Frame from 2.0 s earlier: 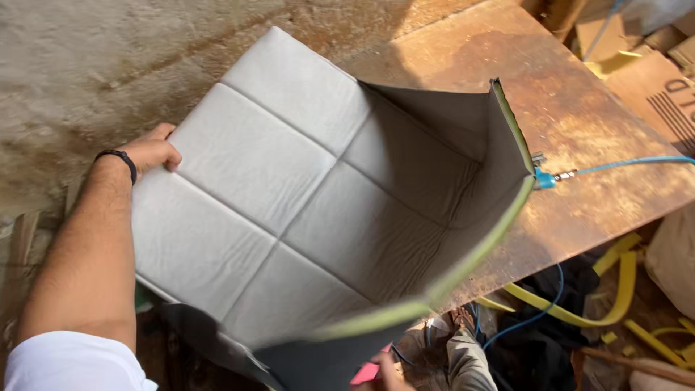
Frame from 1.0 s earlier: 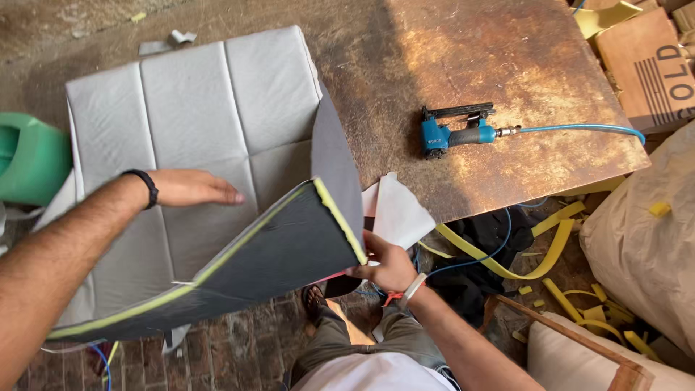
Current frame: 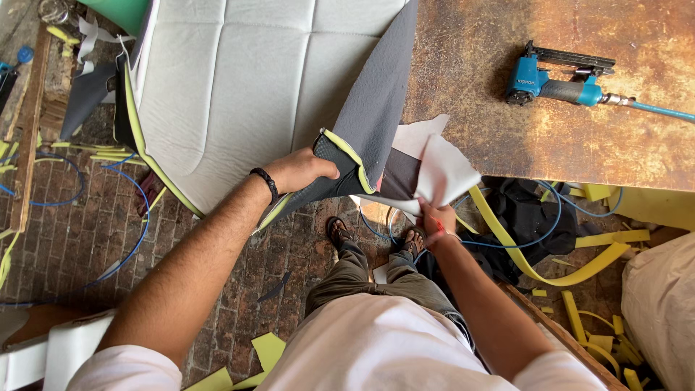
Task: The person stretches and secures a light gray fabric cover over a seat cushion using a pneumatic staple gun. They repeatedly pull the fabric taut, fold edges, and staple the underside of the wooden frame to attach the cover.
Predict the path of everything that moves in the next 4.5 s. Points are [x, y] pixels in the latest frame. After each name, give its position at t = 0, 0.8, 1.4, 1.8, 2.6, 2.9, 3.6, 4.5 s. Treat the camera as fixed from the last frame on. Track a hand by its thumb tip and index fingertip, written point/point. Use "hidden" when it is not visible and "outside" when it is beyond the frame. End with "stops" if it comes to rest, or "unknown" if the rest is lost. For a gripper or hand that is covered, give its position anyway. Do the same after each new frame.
light gray quilted fabric cover: [261, 98] [277, 117] [292, 130] [303, 135] [310, 129] [312, 129] [311, 139] [321, 93]
light gray fabric scrap: [443, 174] [402, 189] hidden hidden hidden hidden hidden hidden
left hand: [336, 173]/[337, 175] [346, 188]/[351, 177] [371, 253]/[369, 228] [371, 253]/[373, 218] [376, 248]/[381, 229] [378, 226]/[390, 199] [375, 219]/[382, 159] [341, 196]/[332, 150]
right hand: [417, 187]/[417, 195] [408, 221]/[403, 215] [409, 186]/[367, 196] [374, 207]/[361, 199] [395, 200]/[391, 198] [392, 194]/[387, 192] [379, 204]/[377, 195] [384, 194]/[385, 191]

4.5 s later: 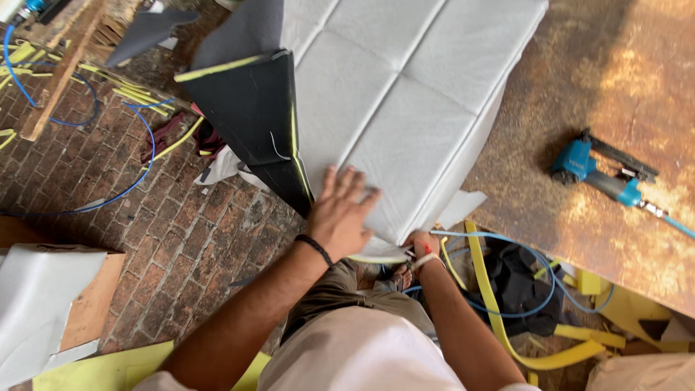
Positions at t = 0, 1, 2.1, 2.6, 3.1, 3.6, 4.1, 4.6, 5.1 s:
light gray quilted fabric cover: [375, 119] [376, 105] [341, 106] [347, 134] [363, 128] [377, 115] [345, 106] [350, 97] [359, 83]
wooden seat frame with red webbing and foam: hidden [335, 107] [335, 107] [335, 107] [335, 107] [335, 107] [319, 108] [344, 97] [354, 81]
left hand: [365, 223]/[370, 177] [248, 121]/[238, 95] [215, 131]/[256, 121] [251, 154]/[262, 146] [255, 159]/[259, 154] [255, 155]/[261, 155] [228, 123]/[227, 93] [412, 194]/[430, 149] [326, 158]/[328, 117]
right hand: [403, 231]/[403, 227] [289, 110]/[311, 76] [296, 116]/[314, 90] [285, 118]/[315, 89] [216, 162]/[227, 125] [237, 151]/[261, 121] [404, 231]/[456, 242] [424, 233]/[411, 218] [418, 180]/[435, 160]

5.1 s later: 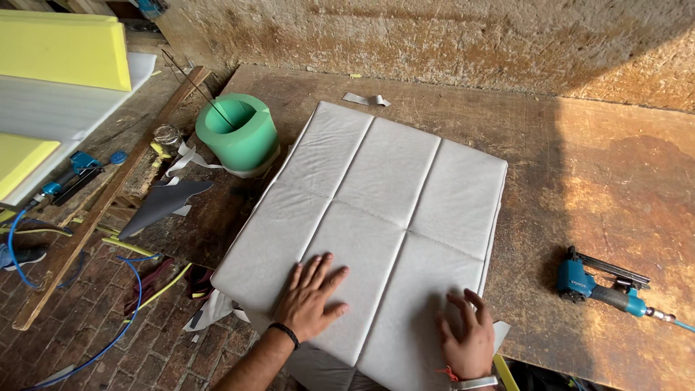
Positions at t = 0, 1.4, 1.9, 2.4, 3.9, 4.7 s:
light gray quilted fabric cover: [369, 234] [444, 129] [431, 157] [419, 124] [486, 65] [522, 110]
wooden seat frame with red webbing and foam: [369, 239] [441, 135] [422, 186] [436, 235] [549, 208] [588, 231]
left hand: [347, 304]/[344, 265] [240, 63]/[273, 68] [300, 126]/[284, 109] [343, 104]/[347, 39] [610, 90]/[591, 73] outside
right hand: [439, 317]/[451, 296] [683, 246]/[652, 209] [571, 254]/[557, 231] [286, 222]/[276, 210] [588, 155]/[620, 113] [620, 167]/[655, 180]

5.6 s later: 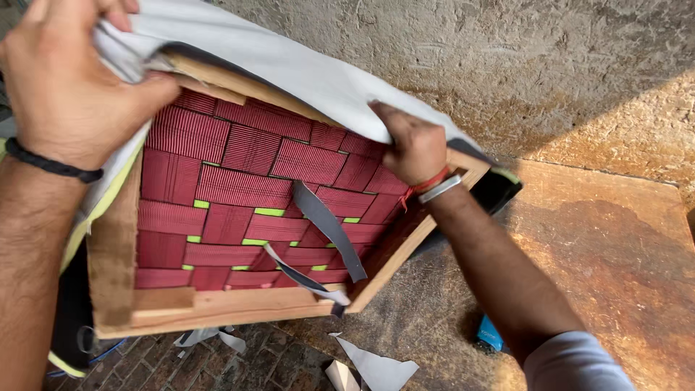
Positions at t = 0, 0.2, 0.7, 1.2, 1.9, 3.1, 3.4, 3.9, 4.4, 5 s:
light gray quilted fabric cover: [271, 65] [269, 79] [299, 177] [285, 204] [281, 201] [310, 172] [313, 162] [299, 175] [284, 178] [285, 180]
wooden seat frame with red webbing and foam: [261, 201] [304, 214] [327, 264] [336, 272] [322, 278] [350, 253] [361, 245] [370, 252] [374, 253] [381, 246]
blue pneumatic staple gun: [491, 335] [491, 335] [491, 335] [491, 335] [491, 335] [491, 335] [491, 335] [524, 348] [515, 286] [508, 296]
left hand: [162, 88]/[132, 61] [133, 133]/[95, 130] [246, 242]/[234, 183] [424, 205]/[421, 202] [425, 224]/[423, 238] [465, 174]/[474, 148] [469, 186]/[475, 163] [461, 204]/[486, 151] [457, 203]/[488, 149] [455, 201]/[487, 142]
right hand: [395, 143]/[375, 109] [347, 101]/[321, 77] [401, 224]/[398, 195] [488, 222]/[488, 211] [491, 266]/[505, 265] [479, 208]/[460, 214] [466, 201]/[453, 202] [497, 375]/[523, 328] [488, 314]/[497, 301] [490, 311]/[495, 298]

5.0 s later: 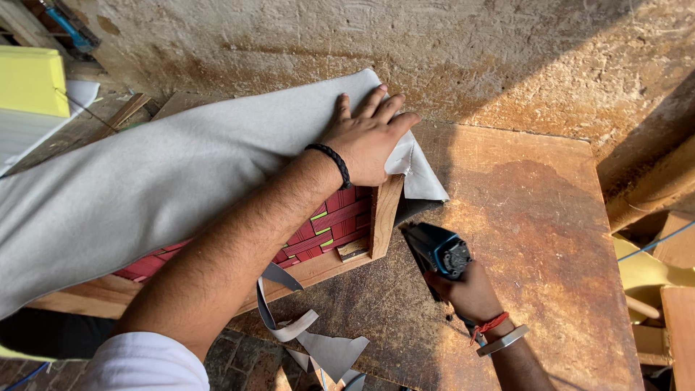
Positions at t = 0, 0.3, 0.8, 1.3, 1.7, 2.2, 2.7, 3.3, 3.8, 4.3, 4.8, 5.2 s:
light gray quilted fabric cover: [195, 174] [225, 148] [185, 159] [166, 181] [134, 194] [205, 158] [210, 148] [172, 167] [182, 167] [212, 169] [233, 153] [237, 153]
wooden seat frame with red webbing and foam: [315, 234] [269, 228] [224, 240] [176, 291] [151, 284] [232, 246] [246, 229] [215, 250] [218, 249] [216, 258] [252, 236] [243, 246]
blue pneumatic staple gun: [443, 263] [421, 284] [399, 299] [363, 324] [363, 324] [363, 324] [402, 276] [173, 300] [154, 298] [372, 293] [400, 308] [420, 310]
left hand: [387, 179]/[414, 115] [256, 223]/[233, 155] [41, 265]/[9, 247] [81, 253]/[92, 250] [66, 281]/[34, 271] [102, 252]/[94, 207] [87, 251]/[65, 195] [99, 265]/[67, 199] [111, 270]/[93, 202] [99, 274]/[49, 216] [91, 263]/[26, 217] [93, 264]/[27, 221]
right hand: [428, 279]/[432, 265] [407, 293]/[412, 265] [93, 281]/[41, 251] [94, 285]/[87, 237] [107, 273]/[88, 259] [164, 268]/[156, 268] [381, 285]/[393, 263] [195, 327]/[185, 276] [149, 330]/[142, 279] [348, 314]/[353, 286] [364, 294]/[367, 274] [274, 248]/[271, 256]

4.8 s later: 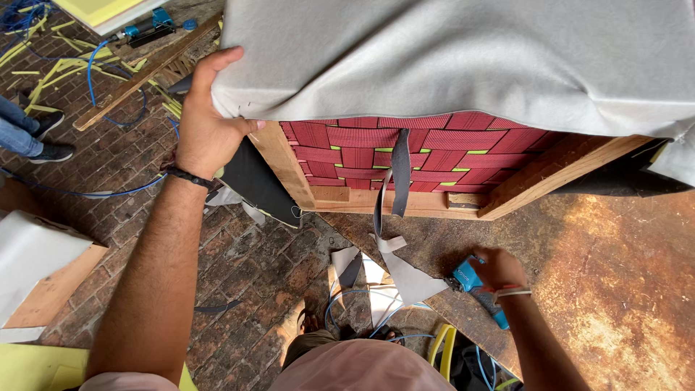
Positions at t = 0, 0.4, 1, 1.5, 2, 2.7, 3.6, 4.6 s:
light gray quilted fabric cover: [445, 60] [459, 60] [455, 70] [455, 6] [486, 208] [444, 15] [374, 21] [338, 26]
wooden seat frame with red webbing and foam: [418, 157] [413, 165] [411, 173] [398, 131] [360, 31] [407, 132] [354, 128] [314, 129]
blue pneumatic staple gun: [480, 285] [498, 291] stops
left hand: [267, 123]/[241, 53] [270, 125]/[244, 57] [280, 129]/[247, 61] [323, 242]/[289, 232] [242, 106]/[214, 76] [414, 67]/[454, 38] [220, 58]/[222, 28] [227, 71]/[219, 68]
right hand: [462, 258]/[469, 241] [406, 178]/[396, 184] [420, 186]/[439, 156] [415, 27]/outside unknown

